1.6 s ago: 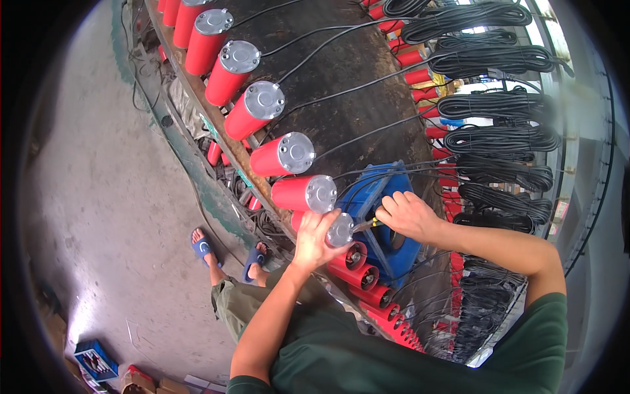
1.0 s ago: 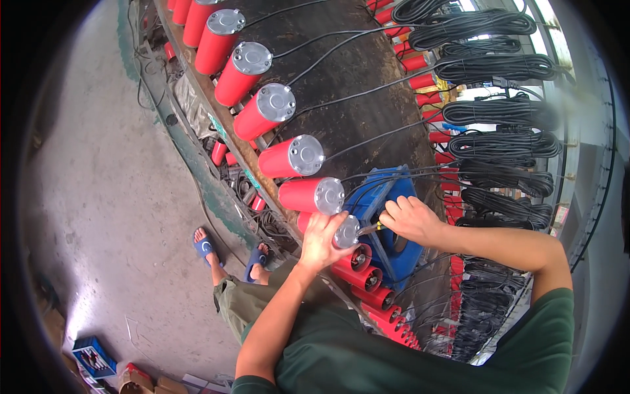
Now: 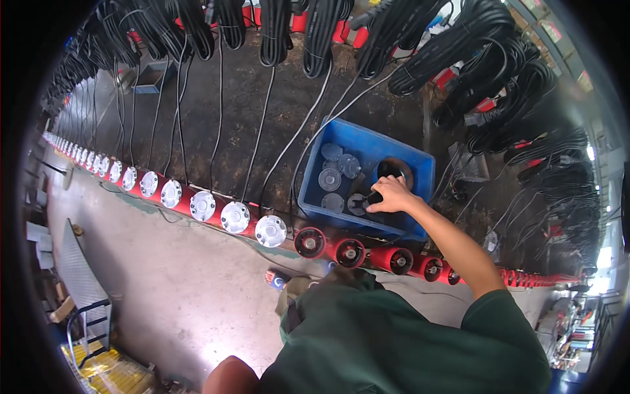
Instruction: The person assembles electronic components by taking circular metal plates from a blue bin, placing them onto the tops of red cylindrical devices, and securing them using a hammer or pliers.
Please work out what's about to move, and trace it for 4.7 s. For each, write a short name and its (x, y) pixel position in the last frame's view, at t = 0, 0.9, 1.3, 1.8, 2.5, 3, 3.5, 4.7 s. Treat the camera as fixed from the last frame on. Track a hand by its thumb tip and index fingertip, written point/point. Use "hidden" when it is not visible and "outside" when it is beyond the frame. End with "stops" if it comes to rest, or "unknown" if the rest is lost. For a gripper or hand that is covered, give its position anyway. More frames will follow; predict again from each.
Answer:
round silver metal plate: (330, 179) (330, 179) (330, 179) (329, 179) (308, 170) (367, 215) (326, 222) (279, 285)
thin black rubber ring: hidden hidden hidden hidden (400, 193) (363, 214) (323, 222) (279, 286)
right hand: (371, 208)/(375, 187) (387, 171)/(383, 170) (395, 171)/(392, 171) (402, 172)/(401, 169) (407, 190)/(404, 187) (370, 199)/(370, 193) (340, 239)/(347, 228) (384, 169)/(385, 166)

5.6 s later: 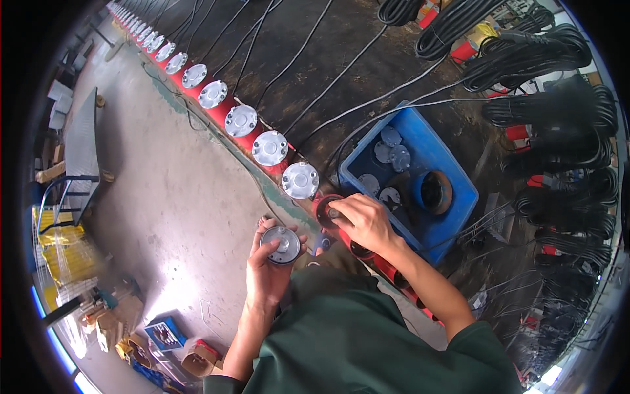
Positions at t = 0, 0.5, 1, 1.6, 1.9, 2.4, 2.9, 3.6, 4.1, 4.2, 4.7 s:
hammer: (404, 192) hidden hidden hidden hidden hidden hidden (404, 192) (402, 187) (398, 191) (435, 164)
round silver metal plate: (281, 244) (301, 250) (331, 243) (334, 214) (335, 215) (332, 215) (332, 215) (332, 211) (335, 211) stops
thin black rubber ring: (281, 245) (301, 251) hidden hidden hidden hidden hidden hidden hidden hidden hidden
left hand: (273, 242)/(273, 221) (289, 247)/(291, 226) (329, 253)/(316, 235) (349, 235)/(310, 198) (349, 233)/(312, 201) (346, 229)/(315, 202) (344, 229)/(317, 206) (345, 227)/(321, 202) (356, 220)/(320, 192) stops
right hand: (338, 219)/(335, 206) (340, 228)/(341, 208) (345, 253)/(347, 239) (346, 211)/(348, 203) (355, 205)/(353, 195) (356, 212)/(349, 201) (354, 212)/(349, 201) (405, 210)/(408, 194) (404, 201)/(407, 195) (401, 199)/(408, 194) (424, 190)/(423, 183)

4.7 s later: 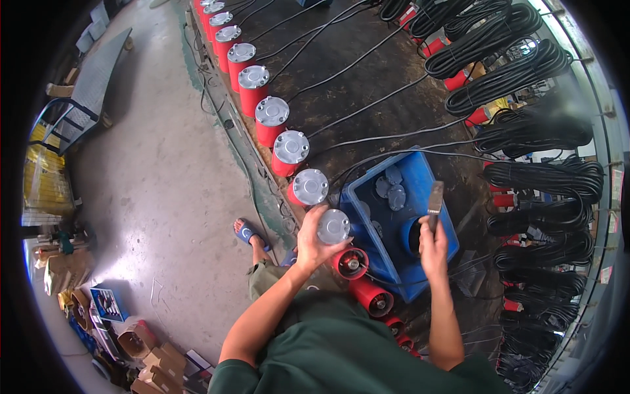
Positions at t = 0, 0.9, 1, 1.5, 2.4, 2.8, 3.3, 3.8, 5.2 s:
hammer: (434, 207) (354, 236) (365, 238) (355, 236) (370, 241) (375, 245) (349, 239) (398, 216) (371, 202)
left hand: (346, 239)/(325, 206) (347, 241)/(328, 206) (348, 240)/(329, 205) (349, 241)/(331, 204) (352, 242)/(329, 205) (352, 240)/(330, 205) (344, 242)/(327, 206) (331, 239)/(322, 201) (345, 213)/(350, 205)
right hand: (418, 229)/(417, 223) (357, 256)/(362, 251) (362, 256)/(368, 250) (356, 255)/(363, 252) (363, 258)/(368, 251) (365, 258)/(368, 250) (354, 257)/(360, 254) (398, 232)/(401, 234) (421, 233)/(422, 229)

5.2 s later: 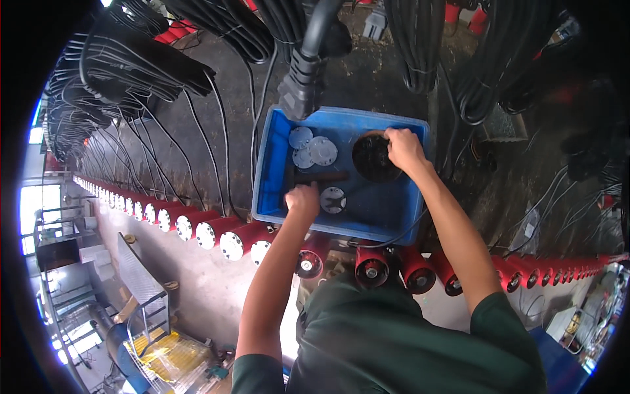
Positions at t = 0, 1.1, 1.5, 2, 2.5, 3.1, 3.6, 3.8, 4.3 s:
round silver metal plate: hidden (286, 186) (263, 186) (310, 221) (296, 227) (265, 285) (272, 301) (276, 303) (285, 301)
thin black rubber ring: hidden (383, 147) (371, 168) (310, 219) (295, 230) (263, 288) (269, 304) (273, 307) (281, 305)
left hand: (312, 201)/(310, 190) (287, 189)/(285, 189) (276, 188)/(251, 164) (312, 240)/(312, 188) (302, 252)/(269, 207) (256, 304)/(240, 271) (261, 311)/(253, 291) (264, 311)/(259, 292) (274, 308)/(270, 289)
right hand: (389, 143)/(387, 138) (390, 145)/(395, 143) (380, 164)/(380, 163) (317, 207)/(315, 195) (317, 248)/(327, 235) (366, 154)/(362, 144) (330, 244)/(321, 234) (318, 263)/(311, 256) (320, 262)/(311, 255)

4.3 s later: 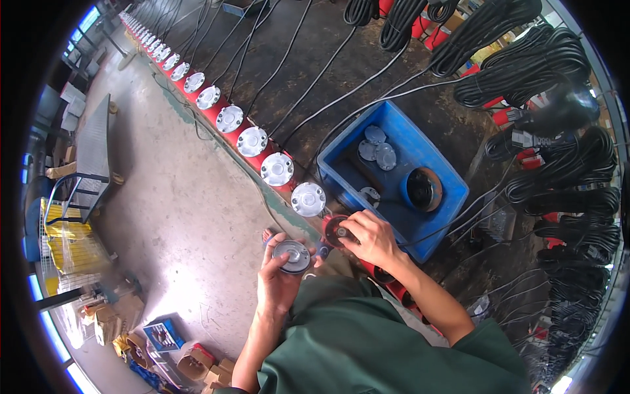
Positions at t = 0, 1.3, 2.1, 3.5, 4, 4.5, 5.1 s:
round silver metal plate: (290, 256) (346, 235) (343, 235) (342, 234) (348, 236) (355, 242) (343, 235)
left hand: (284, 256)/(285, 235) (353, 260)/(323, 221) (355, 251)/(328, 220) (350, 250)/(340, 230) (354, 244)/(331, 220) (362, 253)/(337, 218) (343, 242)/(329, 216)
right hand: (345, 238)/(345, 227) (358, 231)/(359, 224) (365, 228)/(360, 218) (360, 230)/(357, 222) (336, 205)/(340, 206) (344, 216)/(340, 214) (380, 188)/(388, 183)

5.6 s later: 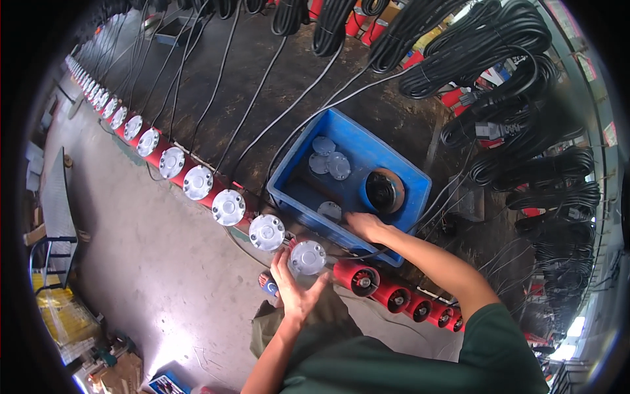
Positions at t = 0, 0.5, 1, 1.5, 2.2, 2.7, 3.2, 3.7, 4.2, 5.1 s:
pliers with green and yellow handles: (340, 221) (377, 236) (367, 257) (357, 262) (315, 248) (325, 287) (292, 325) (321, 341) (325, 322) (326, 315)
round silver metal plate: (308, 258) (307, 256) (307, 256) (307, 256) (323, 251) (321, 252) (303, 252) hidden hidden hidden
left hand: (323, 275)/(286, 251) (373, 274)/(367, 273) (298, 309)/(289, 295) (328, 282)/(291, 243) (338, 260)/(313, 232) (335, 264)/(314, 234) (291, 321)/(303, 317) (328, 349)/(321, 347) (324, 329)/(320, 321) (325, 314)/(325, 313)
right hand: (349, 224)/(350, 218) (363, 273)/(359, 242) (369, 283)/(367, 265) (363, 280)/(361, 254) (334, 234)/(326, 231) (334, 300)/(332, 294) (324, 344)/(317, 333) (339, 366)/(341, 360) (321, 370)/(322, 368) (336, 335)/(333, 333)

